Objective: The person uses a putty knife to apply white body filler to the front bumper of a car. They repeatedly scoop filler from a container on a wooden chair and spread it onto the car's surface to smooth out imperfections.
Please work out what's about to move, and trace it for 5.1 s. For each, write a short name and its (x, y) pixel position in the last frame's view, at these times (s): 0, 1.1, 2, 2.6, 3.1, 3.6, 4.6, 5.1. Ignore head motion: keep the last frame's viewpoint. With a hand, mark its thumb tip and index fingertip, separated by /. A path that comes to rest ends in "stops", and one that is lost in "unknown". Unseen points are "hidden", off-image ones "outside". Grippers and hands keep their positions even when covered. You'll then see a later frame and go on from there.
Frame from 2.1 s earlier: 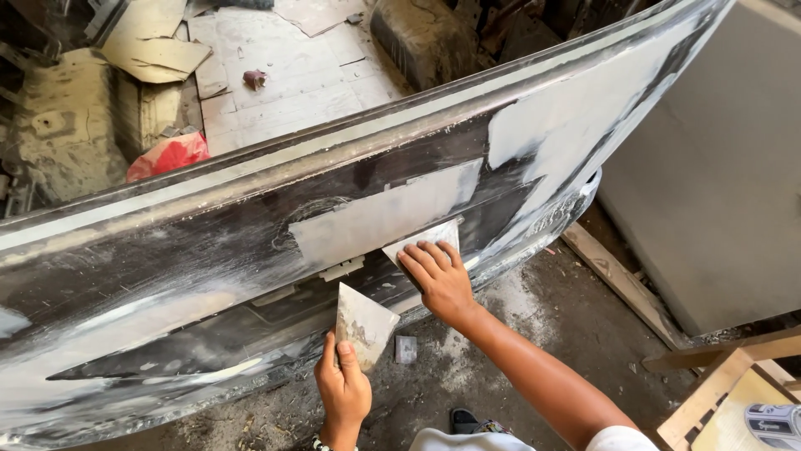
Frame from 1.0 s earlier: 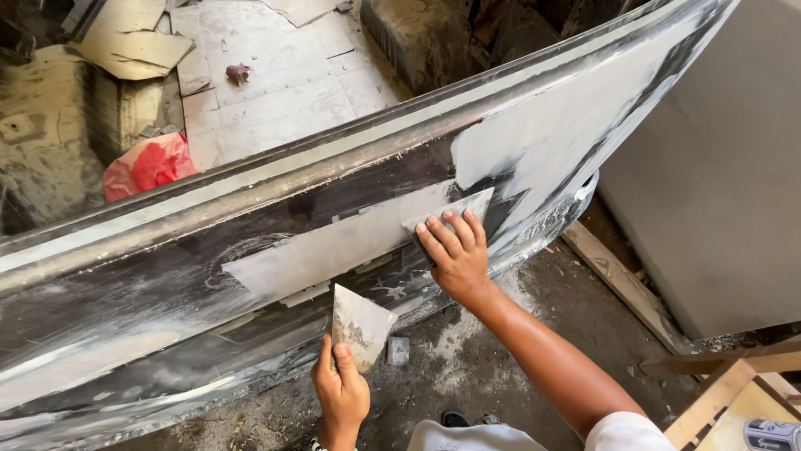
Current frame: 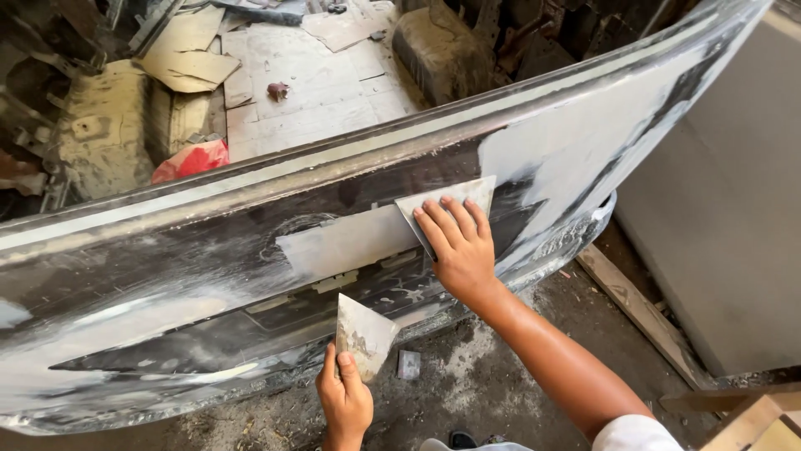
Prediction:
filler-smeared metal putty blade: (363, 335) (366, 345) (297, 368) (328, 383) (309, 387) (324, 377) (424, 330) (422, 324)
dark metal putty blade: (444, 208) (433, 315) (395, 381) (374, 345) (379, 308) (423, 306) (519, 191) (508, 222)
left hand: (344, 349)/(356, 341) (326, 350)/(348, 336) (264, 396)/(285, 370) (326, 406)/(326, 381) (287, 399)/(299, 379) (299, 384)/(308, 367) (406, 340)/(406, 321) (404, 333)/(405, 318)
right hand: (440, 238)/(420, 207) (451, 337)/(435, 302) (410, 379)/(397, 355) (388, 343)/(378, 317) (391, 315)/(381, 282) (438, 319)/(429, 285) (511, 214)/(503, 189) (503, 244)/(490, 225)

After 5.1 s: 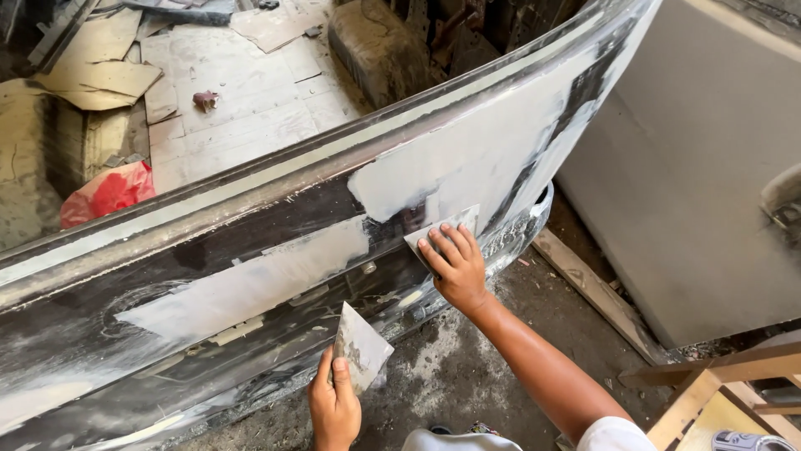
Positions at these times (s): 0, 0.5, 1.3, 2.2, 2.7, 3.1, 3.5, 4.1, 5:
filler-smeared metal putty blade: (360, 347) (364, 349) (370, 343) (371, 344) (368, 348) (364, 347) (356, 378) (352, 396) (674, 415)
dark metal putty blade: (442, 234) (440, 209) (444, 209) (449, 210) (434, 266) (423, 357) (438, 340) (437, 416) outside
left hand: (340, 359)/(343, 341) (342, 358)/(345, 339) (350, 352)/(353, 333) (348, 353)/(354, 336) (334, 351)/(350, 352) (315, 350)/(334, 337) (305, 370)/(333, 351) (307, 391)/(332, 376) (662, 426)/(661, 398)
right hand: (439, 257)/(423, 240) (435, 234)/(423, 212) (442, 239)/(428, 211) (441, 232)/(432, 208) (444, 280)/(436, 260) (434, 362)/(419, 351) (455, 317)/(454, 320) (446, 397)/(445, 394) (676, 446)/(656, 434)

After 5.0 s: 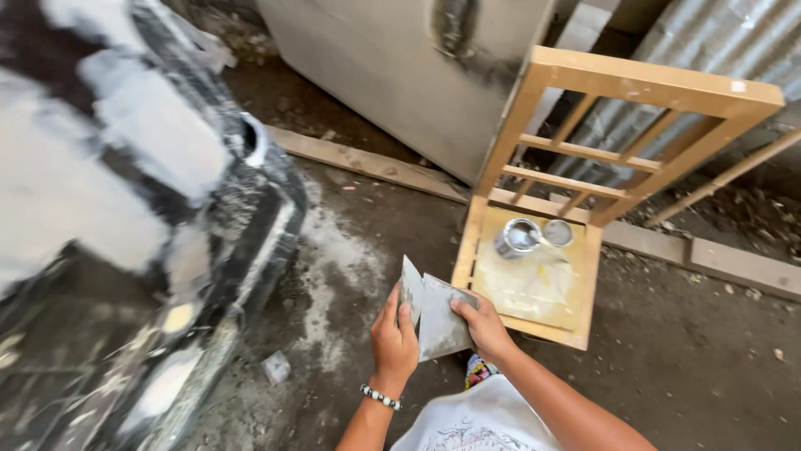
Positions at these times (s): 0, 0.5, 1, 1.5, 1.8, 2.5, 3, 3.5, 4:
filler-smeared metal putty blade: (411, 289) (478, 252) (460, 271) (465, 260) (472, 254) (511, 256) (507, 268) (480, 257) (453, 289)
dark metal putty blade: (444, 318) (507, 255) (522, 230) (532, 251) (527, 245) (555, 283) (522, 325) (553, 319) (498, 267)
left hand: (402, 305)/(399, 281) (470, 256)/(469, 241) (450, 271)/(445, 263) (456, 257)/(449, 253) (462, 248)/(457, 244) (497, 243)/(499, 239) (494, 255)/(496, 245) (462, 244)/(466, 236) (425, 270)/(436, 263)
right hand: (454, 302)/(445, 299) (517, 246)/(514, 240) (519, 247)/(520, 229) (515, 258)/(516, 251) (531, 261)/(531, 251) (570, 282)/(557, 271) (547, 307)/(536, 295) (572, 322)/(563, 309) (505, 310)/(478, 272)

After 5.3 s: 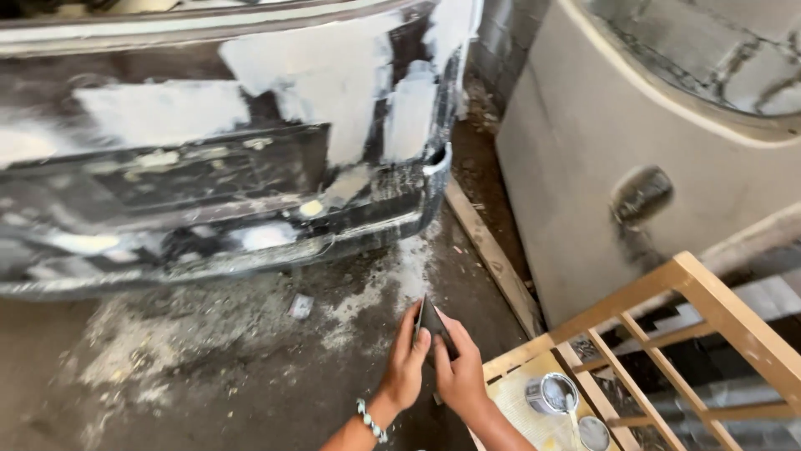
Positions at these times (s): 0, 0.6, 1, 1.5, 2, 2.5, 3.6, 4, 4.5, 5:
filler-smeared metal putty blade: (419, 324) (403, 308) (357, 316) (320, 314) (343, 252) (332, 257) (357, 180) (353, 169) stops
dark metal putty blade: (434, 324) (401, 361) (369, 326) (327, 315) (352, 279) (377, 186) (371, 157) (367, 155) (364, 152) (362, 158)
left hand: (414, 323)/(413, 299) (401, 321)/(414, 301) (342, 323)/(371, 307) (305, 311)/(338, 298) (333, 260)/(351, 252) (322, 254)/(328, 246) (368, 189)/(362, 164) (362, 177)/(357, 149) (361, 176)/(358, 150) (359, 178)/(359, 157)
right hand: (436, 339)/(432, 312) (407, 377)/(399, 345) (374, 341)/(371, 314) (337, 328)/(329, 298) (357, 289)/(348, 262) (379, 180)/(377, 176) (375, 155)/(375, 147) (373, 154)/(372, 146) stops

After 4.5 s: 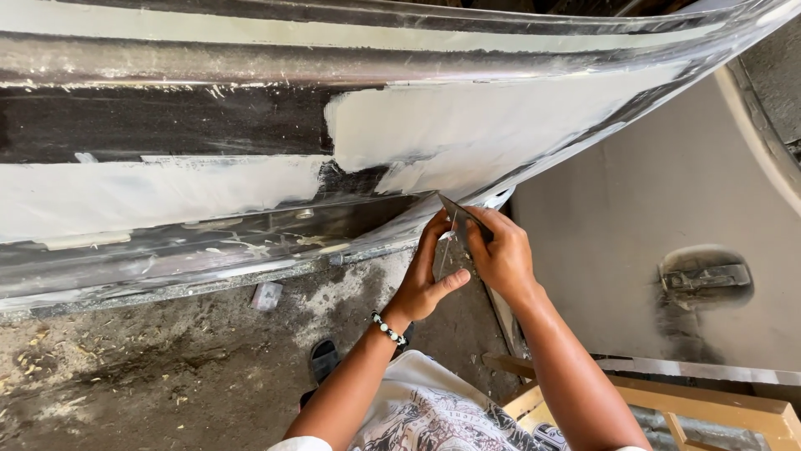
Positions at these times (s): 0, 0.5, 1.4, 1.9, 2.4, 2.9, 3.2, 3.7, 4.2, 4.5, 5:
filler-smeared metal putty blade: (446, 247) (439, 247) (434, 246) (433, 244) (429, 246) (431, 247) (433, 246) (429, 253) stops
dark metal putty blade: (462, 222) (452, 227) (451, 228) (453, 227) (450, 228) (452, 226) (454, 226) (451, 231) stops
left hand: (467, 276)/(448, 212) (459, 273)/(444, 219) (453, 270)/(440, 218) (451, 270)/(436, 220) (449, 271)/(434, 219) (450, 273)/(437, 219) (451, 273)/(437, 219) (449, 273)/(438, 223) stops
right hand: (469, 224)/(467, 207) (462, 227)/(460, 209) (462, 229)/(460, 215) (460, 231)/(459, 216) (458, 231)/(459, 216) stops

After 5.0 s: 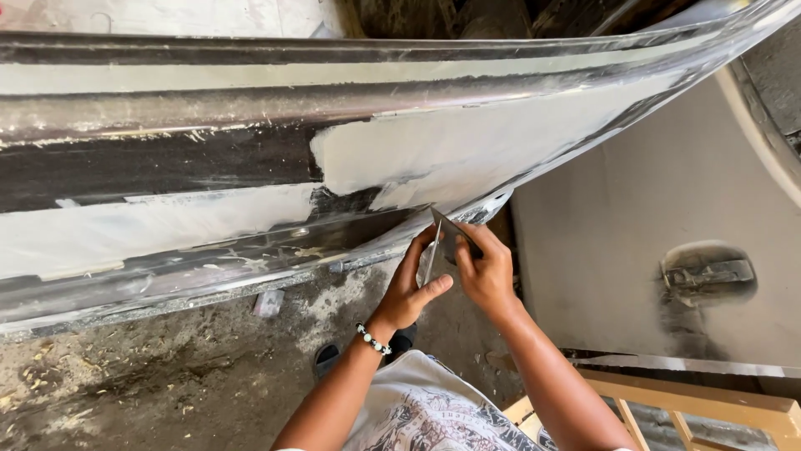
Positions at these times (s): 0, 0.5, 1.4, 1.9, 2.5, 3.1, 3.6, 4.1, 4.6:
filler-smeared metal putty blade: (429, 256) (428, 257) (423, 257) (421, 260) (410, 310) (415, 328) (455, 419) outside (386, 364)
dark metal putty blade: (451, 236) (449, 237) (444, 237) (440, 242) (455, 292) (458, 371) (486, 428) (478, 431) (427, 345)
left hand: (449, 280)/(439, 233) (446, 280)/(436, 232) (442, 280)/(431, 235) (440, 281)/(429, 238) (420, 321)/(419, 305) (428, 349)/(414, 304) (461, 449)/(448, 382) outside/(443, 424) (393, 401)/(395, 341)
right hand: (459, 240)/(457, 224) (456, 241)/(455, 225) (453, 242)/(451, 227) (448, 245)/(447, 230) (454, 297)/(447, 274) (459, 379)/(453, 353) (487, 433)/(482, 406) (500, 427)/(497, 421) (441, 355)/(446, 343)

